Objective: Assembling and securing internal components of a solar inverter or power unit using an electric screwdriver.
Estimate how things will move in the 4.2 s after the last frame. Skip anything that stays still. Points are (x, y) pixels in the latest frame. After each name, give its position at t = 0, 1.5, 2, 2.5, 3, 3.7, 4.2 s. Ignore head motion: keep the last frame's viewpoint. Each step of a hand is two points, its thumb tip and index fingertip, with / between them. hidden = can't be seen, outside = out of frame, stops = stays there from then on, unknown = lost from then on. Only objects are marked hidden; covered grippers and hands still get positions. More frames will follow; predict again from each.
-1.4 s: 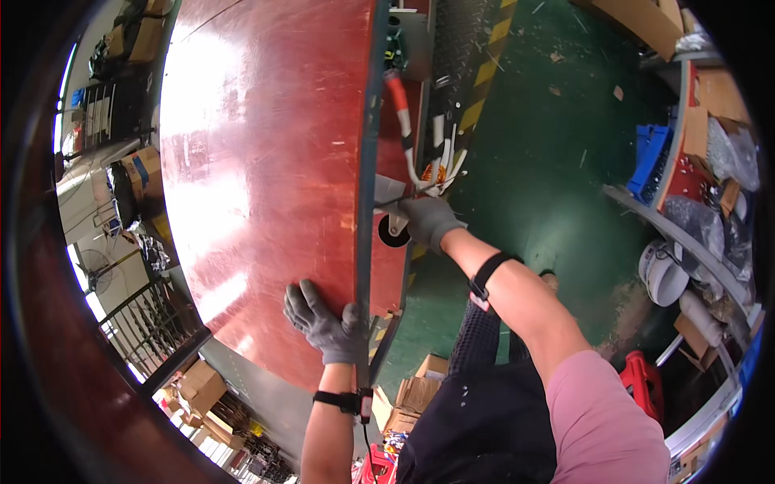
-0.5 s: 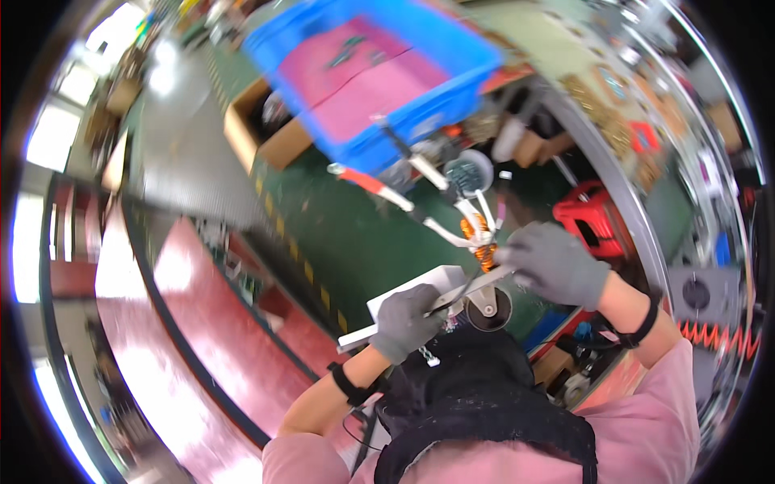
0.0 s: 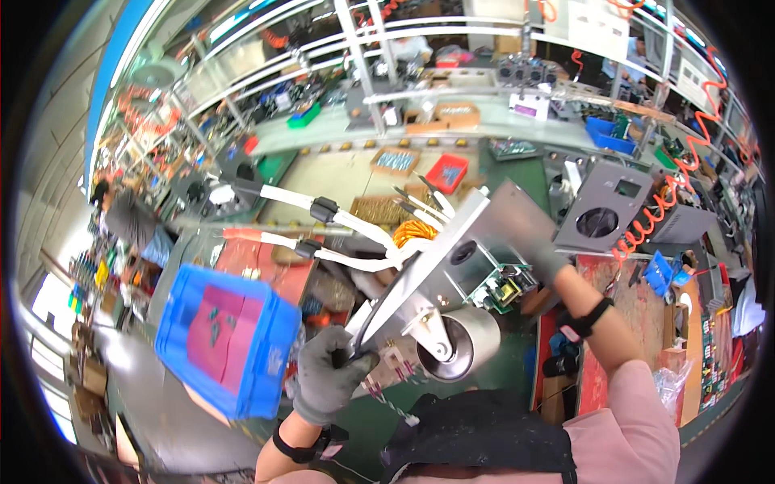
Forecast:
silver metal plate with capacitor, coil and circuit board: (430, 266) (601, 170) (590, 183) (567, 184) (559, 169) stops
left hand: (370, 356)/(355, 354) (566, 126)/(569, 134) (559, 153)/(562, 161) (541, 164)/(538, 173) (408, 206)/(404, 211) (360, 211)/(358, 213) (475, 196)/(480, 201)
right hand: (514, 246)/(511, 220) (619, 137)/(618, 137) (608, 159)/(611, 158) (594, 166)/(596, 166) (584, 115)/(577, 101) (626, 269)/(624, 256) (605, 306)/(603, 292)

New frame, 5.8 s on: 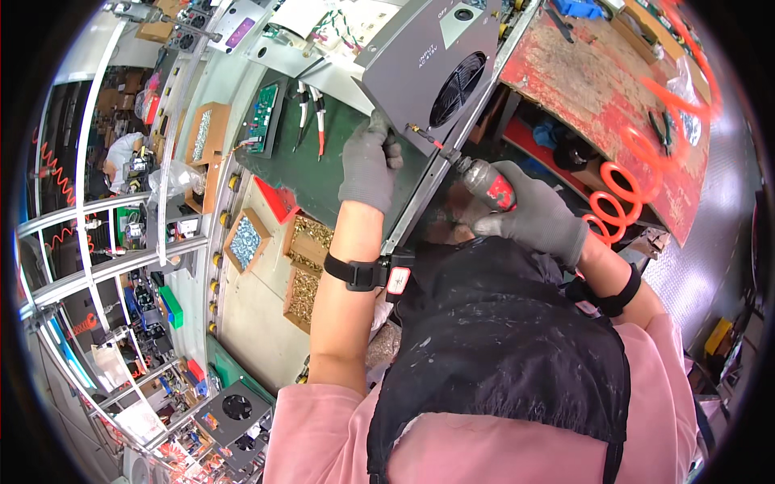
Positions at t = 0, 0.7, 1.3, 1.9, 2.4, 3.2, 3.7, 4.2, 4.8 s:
silver metal plate with capacitor, coil and circuit board: (333, 36) (336, 36) (338, 32) (338, 32) (338, 32) (330, 13) (336, 17) (345, 26) (361, 46)
dark grey inverter chassis with fan panel: (438, 67) (446, 56) (440, 55) (440, 55) (440, 55) (433, 70) (433, 61) (431, 83) (429, 28)
red and grey power screwdriver: (487, 183) (488, 178) (485, 175) (526, 195) (570, 146) (556, 86) (557, 77) (558, 82) (600, 114)
brass screw: (412, 127) (409, 126) (403, 124) (405, 124) (405, 124) (395, 139) (400, 133) hidden hidden
brass screw: hidden hidden hidden (461, 142) (509, 95) (494, 30) (494, 29) (492, 40) hidden
left hand: (374, 112)/(384, 123) (386, 111)/(393, 122) (386, 146)/(396, 134) (446, 129)/(465, 135) (499, 77)/(513, 86) (431, 37)/(457, 23) (440, 34)/(468, 25) (459, 34)/(478, 31) outside
right hand: (480, 226)/(492, 178) (477, 212)/(497, 171) (475, 213)/(499, 169) (512, 238)/(537, 179) (567, 176)/(568, 135) (557, 105)/(558, 78) (557, 92)/(560, 76) (560, 105)/(563, 73) (596, 126)/(600, 102)

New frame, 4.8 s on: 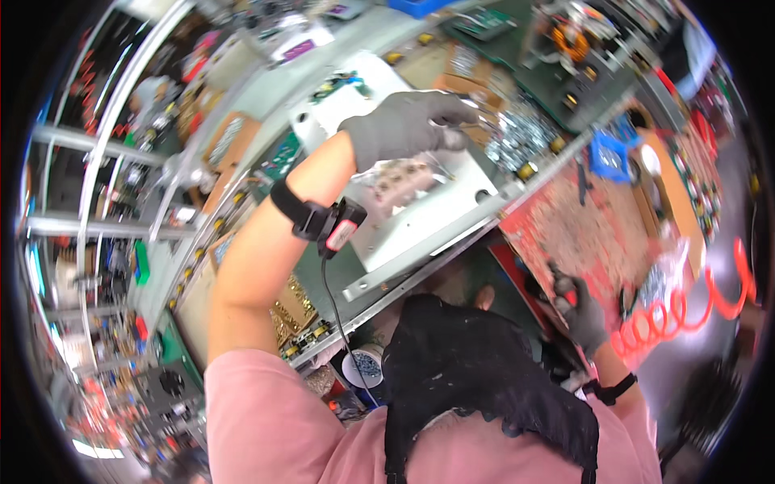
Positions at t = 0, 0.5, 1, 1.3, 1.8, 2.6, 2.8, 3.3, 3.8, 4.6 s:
silver metal plate with capacitor, coil and circuit board: (394, 181) (394, 181) (380, 143) (387, 132) (413, 149) (346, 194) (342, 198) (271, 253) (253, 258) (295, 233)
dark grey inverter chassis with fan panel: (430, 246) (430, 246) (445, 237) (492, 100) (504, 54) (396, 82) (390, 75) (217, 155) (214, 162) (223, 141)
grey panel with green circuit board: (282, 157) (282, 157) (267, 163) (234, 163) (218, 136) stops
left hand: (455, 143)/(469, 121) (280, 232)/(277, 234) (276, 196)/(279, 197) (265, 172)/(253, 166) (294, 147)/(295, 140) (261, 282)/(249, 265) (258, 286)/(246, 268) (233, 313)/(235, 301) (238, 335)/(224, 333) (290, 330)/(278, 330)
right hand: (555, 304)/(572, 280) (562, 224)/(582, 196) (506, 192)/(552, 137) (537, 84)/(535, 30) (537, 61)/(523, 45) (427, 43)/(410, 42) (399, 66)/(388, 44) (259, 115)/(234, 75) (417, 99)/(418, 94) (460, 116)/(458, 108)

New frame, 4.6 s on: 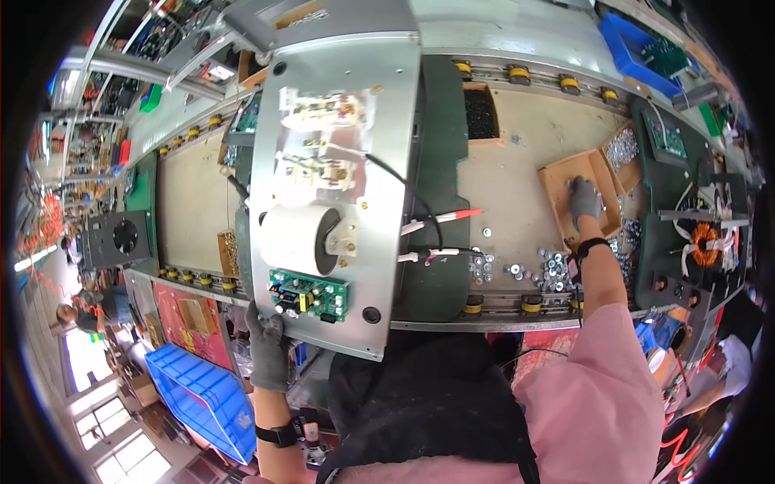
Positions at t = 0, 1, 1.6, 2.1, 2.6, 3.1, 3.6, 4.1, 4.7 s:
silver metal plate with capacitor, coil and circuit board: (333, 188) (303, 213) (271, 203) (306, 240) (320, 258) (321, 247) stops
dark grey inverter chassis with fan panel: (315, 22) (175, 121) (129, 191) (223, 273) (288, 314) stops
metal socket wrench: hidden hidden (246, 235) (306, 276) (380, 319) (366, 329) (365, 325) (376, 310) hidden
left hand: (273, 316)/(258, 298) (284, 245)/(269, 226) (278, 229)/(282, 219) (345, 269)/(353, 262) (344, 259)/(346, 246) (340, 267)/(337, 247) (348, 268)/(345, 248) (362, 296)/(356, 275) (366, 296)/(365, 277)
right hand: (575, 191)/(579, 181) (382, 330)/(389, 302) (345, 332)/(339, 305) (375, 325)/(385, 298) (370, 323)/(367, 309) (372, 328)/(366, 308) (356, 334)/(362, 307) (364, 320)/(370, 306) (371, 319)/(375, 301)

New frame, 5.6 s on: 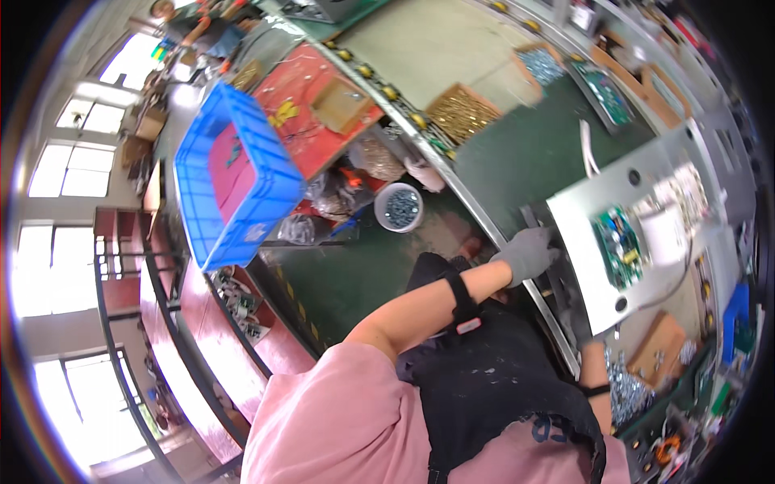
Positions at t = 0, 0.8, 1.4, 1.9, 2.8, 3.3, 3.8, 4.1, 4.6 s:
red and black wire with white connector: hidden (301, 107) (218, 39) (364, 28) (532, 287) (479, 313) (532, 282) (527, 283) (543, 302)
left hand: (543, 254)/(543, 244) (304, 120)/(298, 126) (186, 26)/(195, 24) (323, 63)/(341, 59) (483, 356)/(484, 341) (450, 294)/(447, 288) (564, 262)/(561, 260) (552, 256)/(559, 249) (565, 265)/(561, 261)
right hand: (576, 291)/(584, 277) (576, 326)/(580, 323) (548, 329)/(549, 322) (533, 308)/(535, 291) (520, 351)/(542, 347) (570, 308)/(578, 297) (569, 297)/(581, 287) (569, 295)/(576, 283) (567, 291)/(576, 280)

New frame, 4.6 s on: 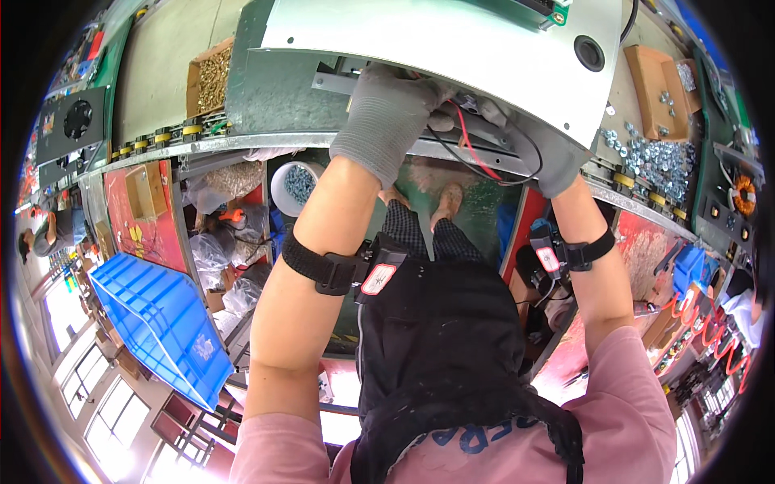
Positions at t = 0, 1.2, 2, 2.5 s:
red and black wire with white connector: (472, 155) (511, 146) (442, 141) (435, 137)
left hand: (449, 84)/(442, 85) (417, 94)/(411, 80) (438, 118)/(439, 96) (440, 112)/(431, 98)
right hand: (490, 112)/(489, 88) (502, 122)/(496, 107) (522, 115)/(515, 89) (521, 105)/(513, 81)

